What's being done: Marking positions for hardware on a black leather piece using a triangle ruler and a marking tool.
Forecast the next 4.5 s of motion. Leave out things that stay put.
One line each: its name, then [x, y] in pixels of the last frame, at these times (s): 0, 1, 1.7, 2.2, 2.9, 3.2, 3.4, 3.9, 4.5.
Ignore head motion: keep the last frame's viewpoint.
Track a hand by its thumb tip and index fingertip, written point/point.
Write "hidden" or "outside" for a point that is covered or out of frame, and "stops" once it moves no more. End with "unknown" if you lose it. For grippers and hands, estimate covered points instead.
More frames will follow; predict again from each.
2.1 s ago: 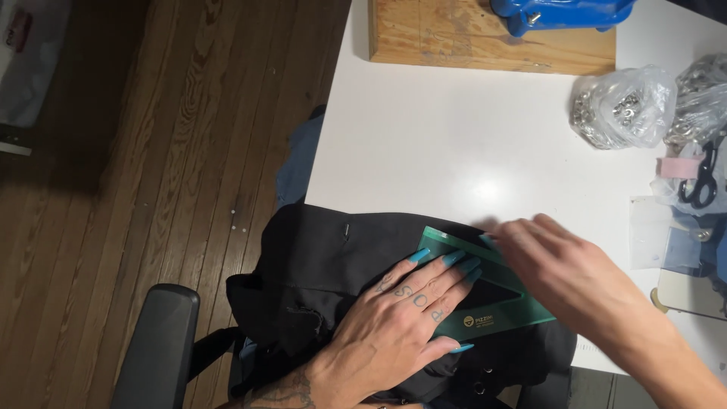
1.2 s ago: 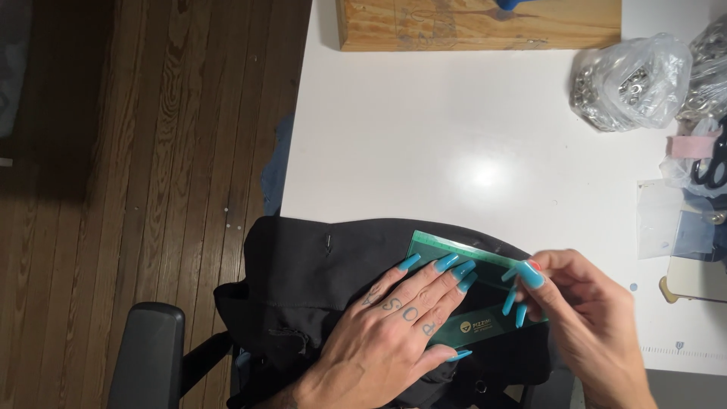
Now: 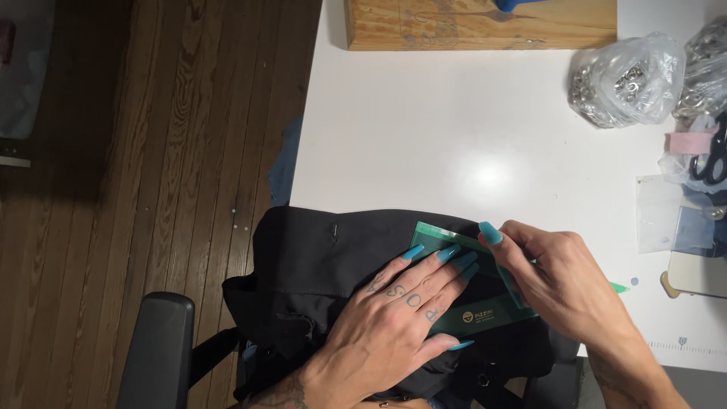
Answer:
green triangle ruler: [483, 284] [471, 284] [472, 287] [468, 287] [469, 289] [468, 292] [465, 293] [462, 295] [463, 298]
left hand: [454, 344]/[464, 277] [447, 342]/[456, 281] [449, 345]/[457, 283] [446, 344]/[454, 282] [444, 348]/[453, 284] stops
right hand: [487, 234]/[518, 279] [470, 233]/[500, 257] [474, 225]/[500, 265] [450, 225]/[488, 253] [454, 223]/[487, 257] [461, 221]/[501, 253] [445, 224]/[484, 253] [436, 226]/[466, 246] [437, 222]/[463, 247]

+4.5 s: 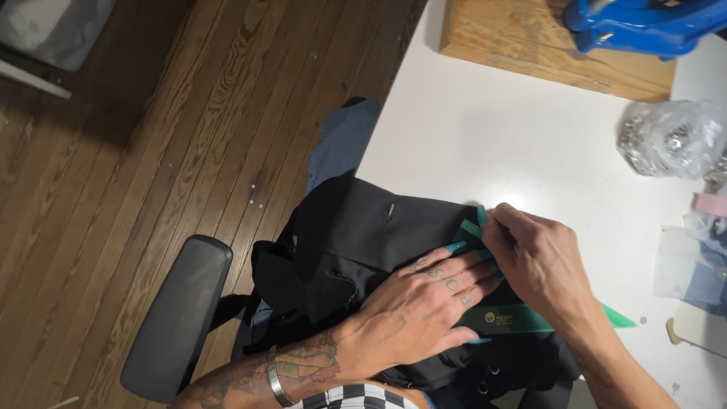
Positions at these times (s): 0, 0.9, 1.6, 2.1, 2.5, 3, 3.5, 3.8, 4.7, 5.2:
green triangle ruler: [507, 292] [507, 294] [477, 274] [470, 268] [464, 266] [464, 265] [463, 266] [465, 266] [461, 258] [456, 262]
small red marking chalk: hidden [692, 331] [672, 287] [656, 252] [641, 245] [636, 244] [634, 246] [641, 248] hidden hidden
left hand: [476, 339]/[499, 277] [474, 344]/[502, 274] [451, 329]/[466, 276] [439, 330]/[451, 266] [435, 326]/[446, 261] [432, 326]/[441, 262] [437, 331]/[441, 267] [444, 326]/[443, 258] [432, 327]/[436, 255] [427, 331]/[434, 258]
right hand: [492, 221]/[513, 247] [688, 336]/[675, 340] [655, 277]/[646, 279] [656, 257]/[645, 264] [653, 249]/[629, 257] [649, 247]/[619, 259] [647, 249]/[622, 260] [651, 249]/[624, 262] [478, 228]/[485, 232] [477, 228]/[482, 230]

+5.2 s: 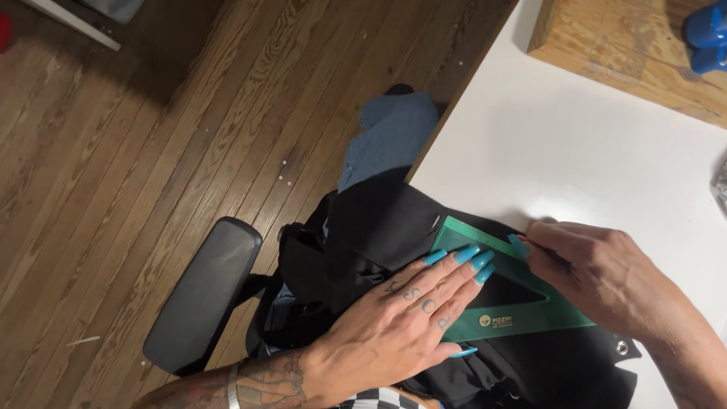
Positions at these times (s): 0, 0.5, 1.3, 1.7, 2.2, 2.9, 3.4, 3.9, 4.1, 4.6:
small red marking chalk: hidden hidden hidden hidden hidden [527, 228] [492, 231] stops
right hand: [530, 251]/[534, 254] [541, 253]/[535, 251] [548, 231]/[586, 267] [532, 236]/[568, 266] [520, 241]/[538, 258] [533, 228]/[576, 259] [503, 232]/[534, 254] [501, 232]/[530, 253] [500, 230]/[528, 254] [504, 230]/[550, 258]

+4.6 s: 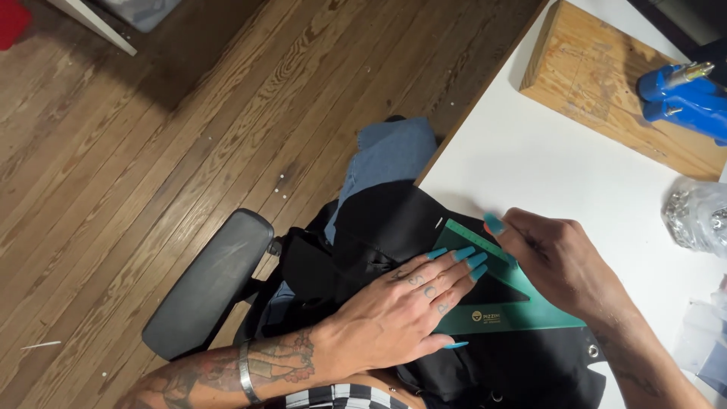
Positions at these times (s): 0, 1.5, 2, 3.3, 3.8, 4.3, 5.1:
green triangle ruler: [496, 286] [496, 286] [494, 289] [552, 226] [548, 197] stops
small red marking chalk: [487, 227] hidden hidden outside outside outside hidden
left hand: [453, 343]/[473, 276] [448, 343]/[468, 276] [447, 342]/[465, 272] [540, 245]/[555, 216] [582, 211]/[594, 199] [580, 247]/[604, 254] [572, 352]/[578, 335]
right hand: [496, 229]/[533, 252] [466, 223]/[490, 243] [468, 224]/[489, 242] outside unknown

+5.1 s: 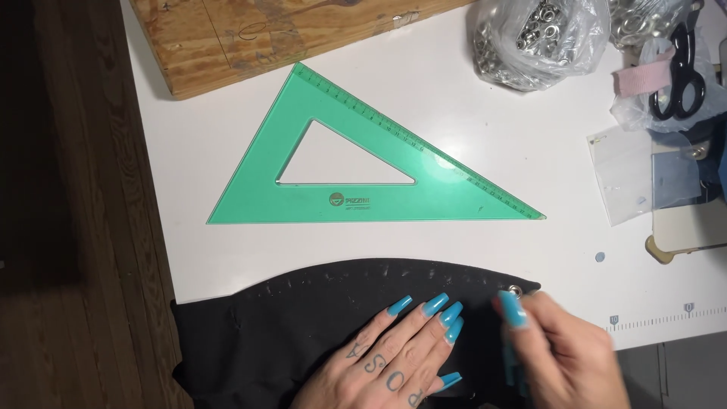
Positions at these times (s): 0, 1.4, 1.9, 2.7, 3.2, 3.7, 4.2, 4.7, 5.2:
small red marking chalk: hidden hidden hidden hidden [465, 283] [473, 278] [498, 298] [509, 295] [519, 291]
left hand: [445, 378]/[450, 337] [426, 369]/[422, 325] [424, 369]/[426, 320] [455, 388]/[462, 339] [451, 377]/[464, 331] [451, 387]/[459, 344] [474, 395]/[484, 347] [469, 387]/[484, 343] [472, 396]/[492, 343]
right hand: [509, 314]/[504, 334] [454, 284]/[477, 323] [457, 272]/[469, 305] [504, 303]/[512, 351] [475, 288]/[497, 323] [481, 280]/[496, 317] [507, 302]/[528, 347] [493, 293]/[510, 329] [530, 287]/[539, 341]

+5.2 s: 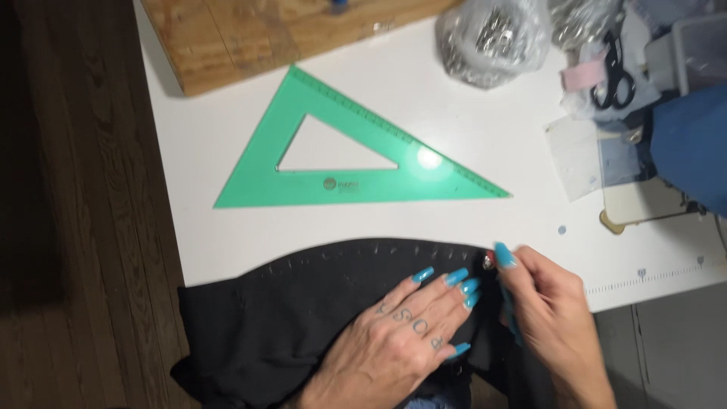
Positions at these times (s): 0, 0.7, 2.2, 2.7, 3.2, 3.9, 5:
small red marking chalk: [492, 257] hidden [454, 272] [416, 257] [405, 256] [390, 256] [482, 283]
left hand: [456, 348]/[471, 299] [464, 342]/[480, 305] [401, 362]/[406, 338] [394, 357]/[406, 323] [396, 367]/[401, 320] [392, 361]/[396, 307] [404, 349]/[397, 300]
right hand: [500, 252]/[511, 298] [491, 263]/[516, 297] [462, 270]/[481, 316] [422, 260]/[448, 290] [460, 247]/[463, 291] [398, 257]/[432, 287] [489, 279]/[510, 333]

